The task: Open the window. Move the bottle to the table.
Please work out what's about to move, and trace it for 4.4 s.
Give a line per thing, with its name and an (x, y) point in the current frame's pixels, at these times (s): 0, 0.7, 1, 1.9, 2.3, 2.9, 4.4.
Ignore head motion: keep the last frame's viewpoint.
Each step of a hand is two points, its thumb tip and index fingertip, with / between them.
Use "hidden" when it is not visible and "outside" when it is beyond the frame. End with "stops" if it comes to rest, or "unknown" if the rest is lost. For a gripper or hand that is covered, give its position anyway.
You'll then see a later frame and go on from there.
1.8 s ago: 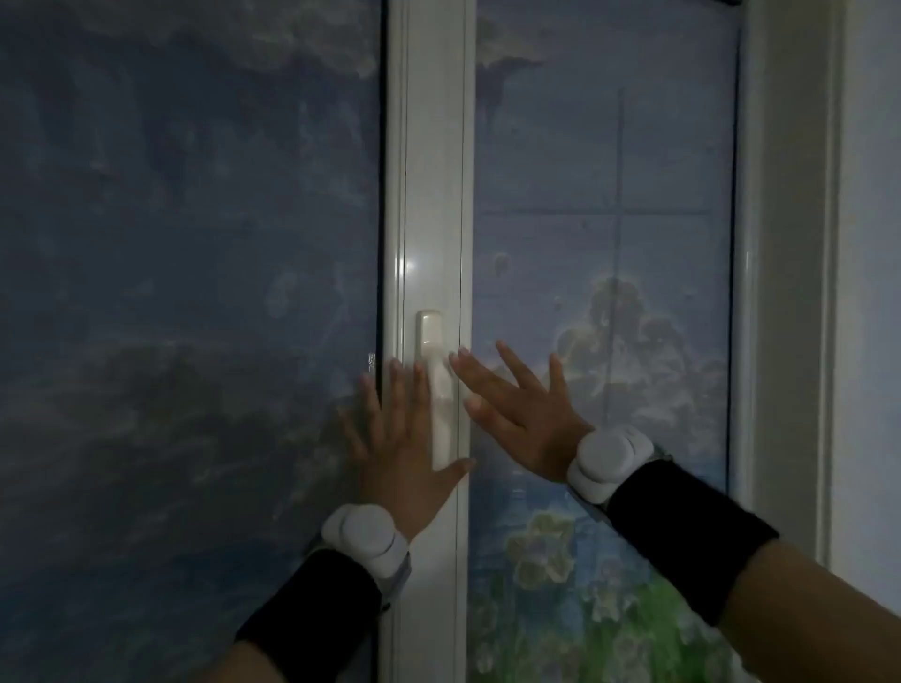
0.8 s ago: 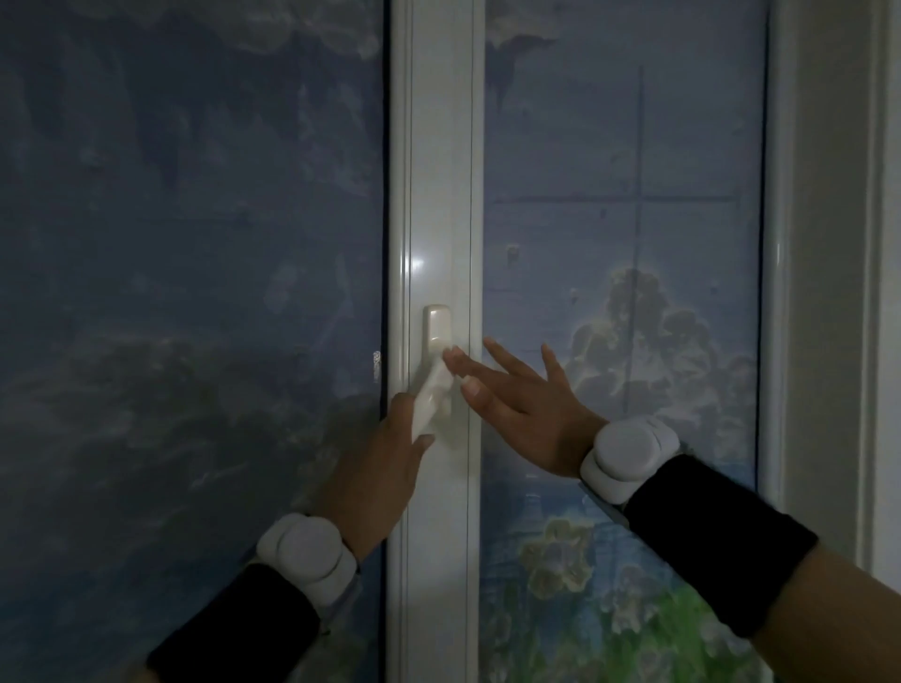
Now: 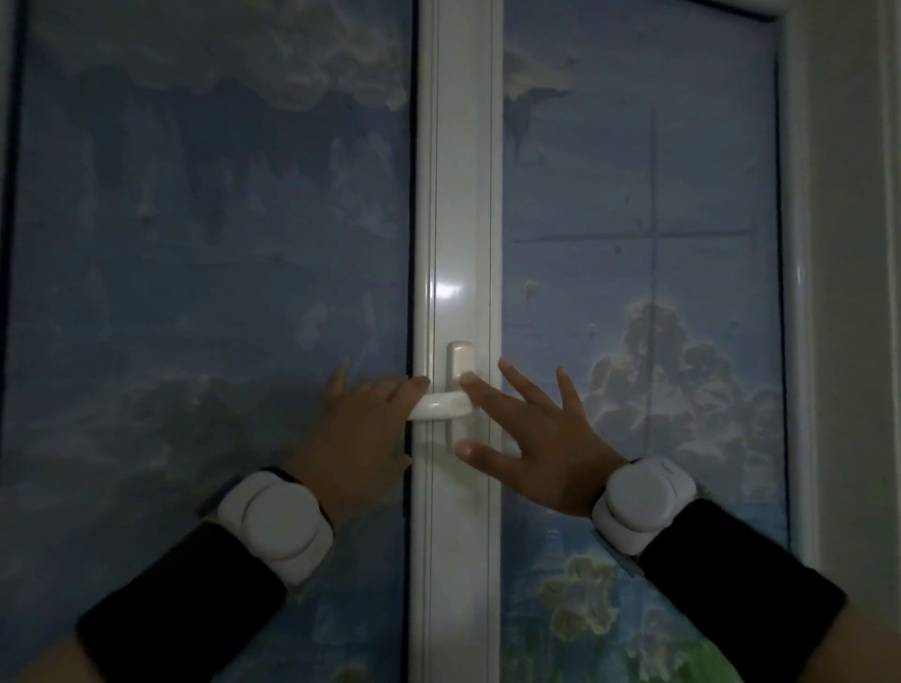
white-framed window sash with handle: (232, 359) (202, 390) (157, 424) (26, 527) outside outside outside
left hand: (407, 448)/(426, 379) (409, 462)/(417, 411) (390, 491)/(401, 425) (180, 595)/(203, 471) outside/(38, 503) outside outside
right hand: (461, 442)/(465, 369) (472, 504)/(475, 380) (461, 555)/(470, 393) outside/(298, 465) unknown

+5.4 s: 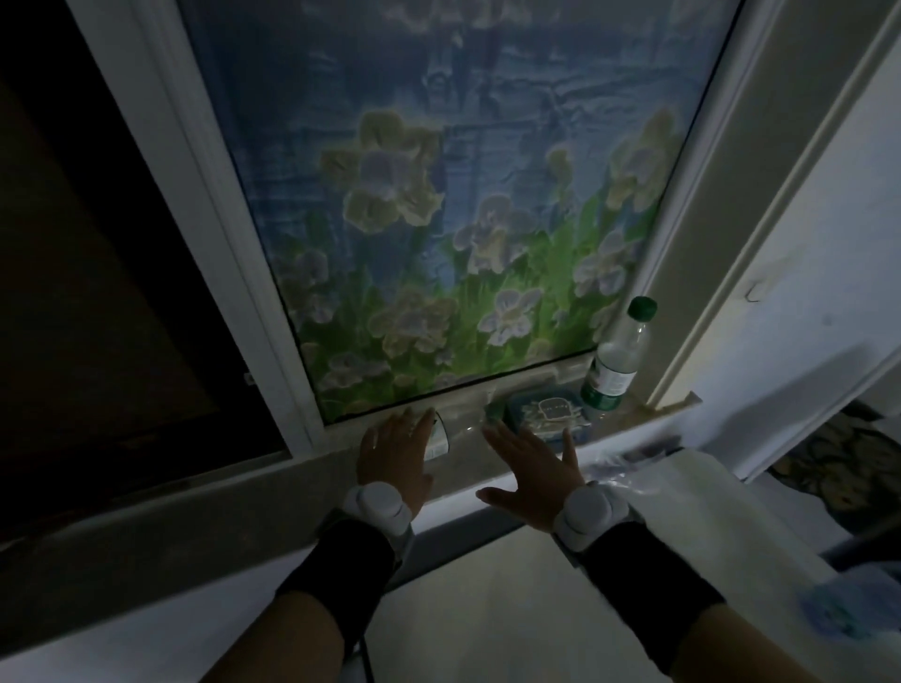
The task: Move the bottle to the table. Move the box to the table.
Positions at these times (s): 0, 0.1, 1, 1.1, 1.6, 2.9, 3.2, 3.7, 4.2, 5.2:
clear bottle with green cap: (445, 434) (445, 434) (446, 439) (448, 439) (488, 484) outside (538, 678) (531, 671) stops
left hand: (435, 469)/(431, 404) (439, 464)/(437, 401) (434, 459)/(444, 399) (437, 458)/(450, 398) (457, 520)/(489, 451) outside/(505, 600) outside/(490, 580) outside/(488, 580) (494, 640)/(482, 551) (548, 474)/(507, 394)
right hand: (477, 486)/(483, 419) (478, 482)/(484, 417) (489, 475)/(504, 412) (492, 466)/(511, 399) (544, 474)/(542, 445) outside/(555, 622) (557, 682)/(554, 624) outside/(550, 620) (562, 653)/(556, 585) (561, 460)/(599, 417)

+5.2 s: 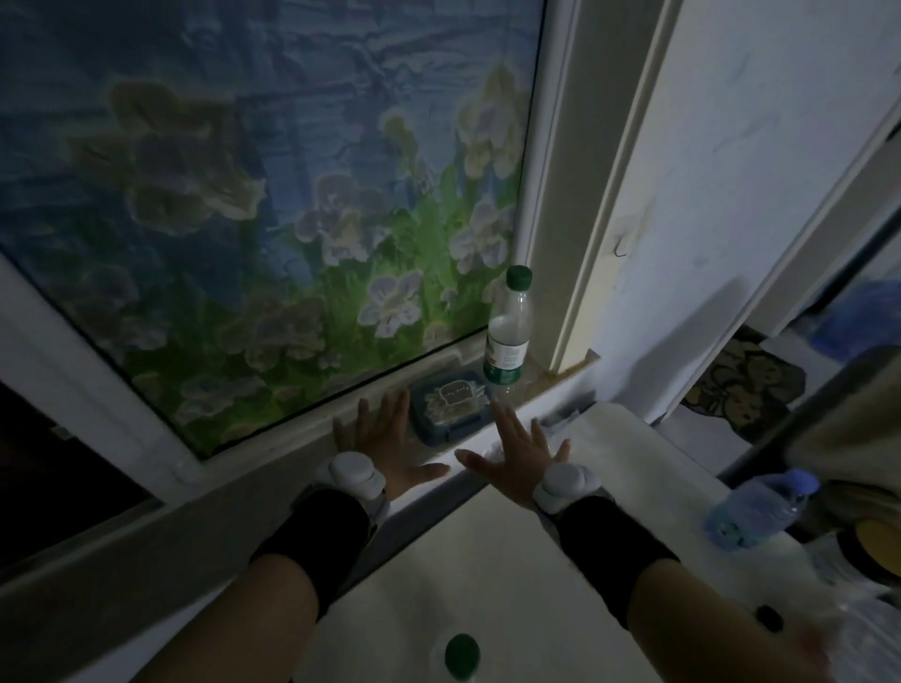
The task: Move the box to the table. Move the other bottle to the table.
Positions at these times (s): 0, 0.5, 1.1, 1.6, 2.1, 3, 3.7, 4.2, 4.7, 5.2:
blue plastic box with clear lid: (452, 404) (452, 404) (457, 417) (459, 428) (456, 425) (515, 522) (503, 588) stops
left hand: (450, 463)/(403, 387) (460, 451)/(420, 380) (441, 474)/(418, 390) (438, 486)/(421, 401) (439, 455)/(422, 388) (494, 558)/(490, 472) (473, 603)/(480, 536) (467, 597)/(473, 530) (470, 485)/(468, 444) (484, 340)/(482, 332)
right hand: (458, 448)/(495, 395) (449, 447)/(492, 377) (452, 456)/(495, 393) (457, 467)/(492, 413) (476, 432)/(494, 409) (548, 531)/(559, 519) (529, 609)/(546, 586) (527, 606)/(552, 574) (560, 505)/(563, 495) (566, 355)/(559, 359)

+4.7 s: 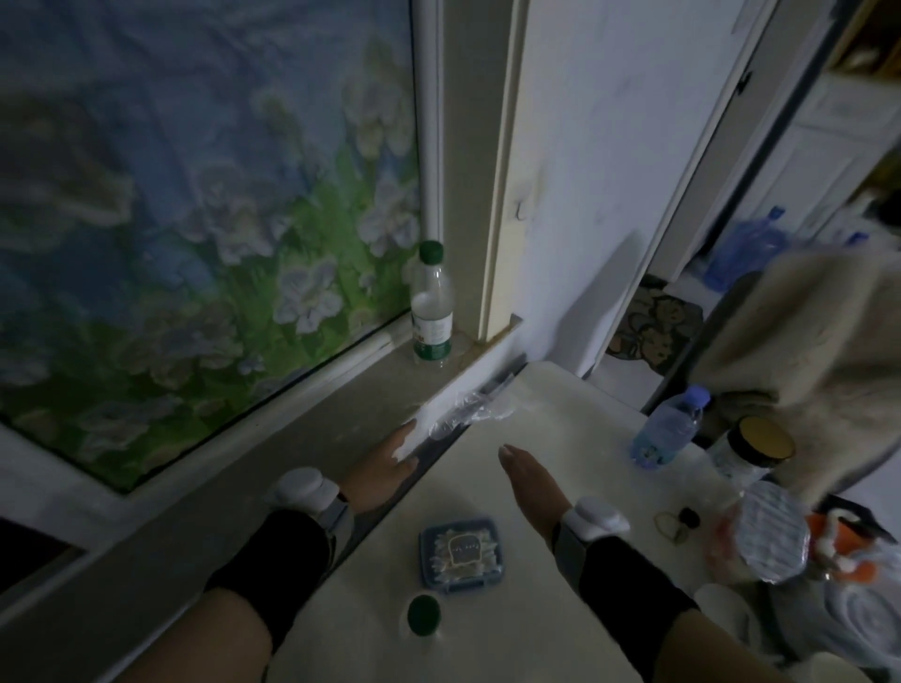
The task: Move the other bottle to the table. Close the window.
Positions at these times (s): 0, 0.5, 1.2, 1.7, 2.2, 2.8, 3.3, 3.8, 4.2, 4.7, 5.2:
clear bottle with green cap: (432, 306) (432, 306) (429, 304) (449, 324) (482, 405) (475, 462) (469, 469) stops
left hand: (415, 458)/(409, 420) (406, 315)/(404, 310) (382, 227)/(420, 249) (407, 250)/(444, 268) (448, 335)/(488, 350) (446, 403)/(484, 416) (441, 412)/(474, 424) (435, 416)/(468, 428) (420, 423)/(451, 434) (345, 660)/(432, 551) unknown
right hand: (501, 458)/(505, 449) (484, 318)/(481, 323) (465, 225)/(453, 240) (496, 239)/(469, 257) (543, 333)/(504, 343) (527, 408)/(498, 410) (531, 419)/(504, 419) (535, 422)/(505, 426) (554, 439)/(513, 437) (653, 588)/(525, 534) unknown

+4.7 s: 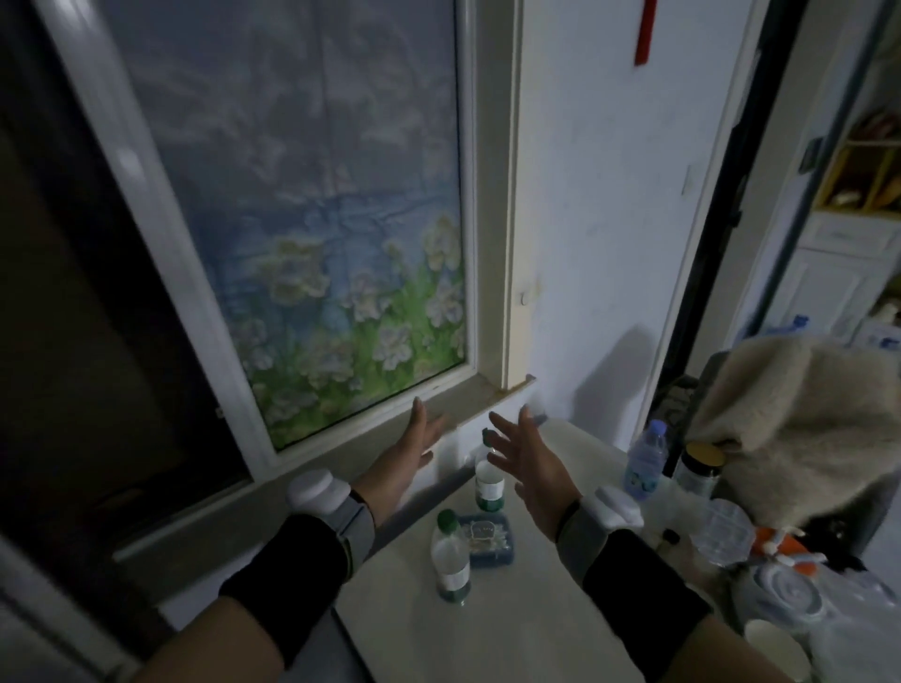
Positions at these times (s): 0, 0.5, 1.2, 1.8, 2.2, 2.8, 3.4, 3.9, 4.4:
left hand: (417, 398)/(449, 412) (231, 317)/(319, 320) unknown
right hand: (528, 408)/(491, 415) (432, 326)/(362, 337) unknown

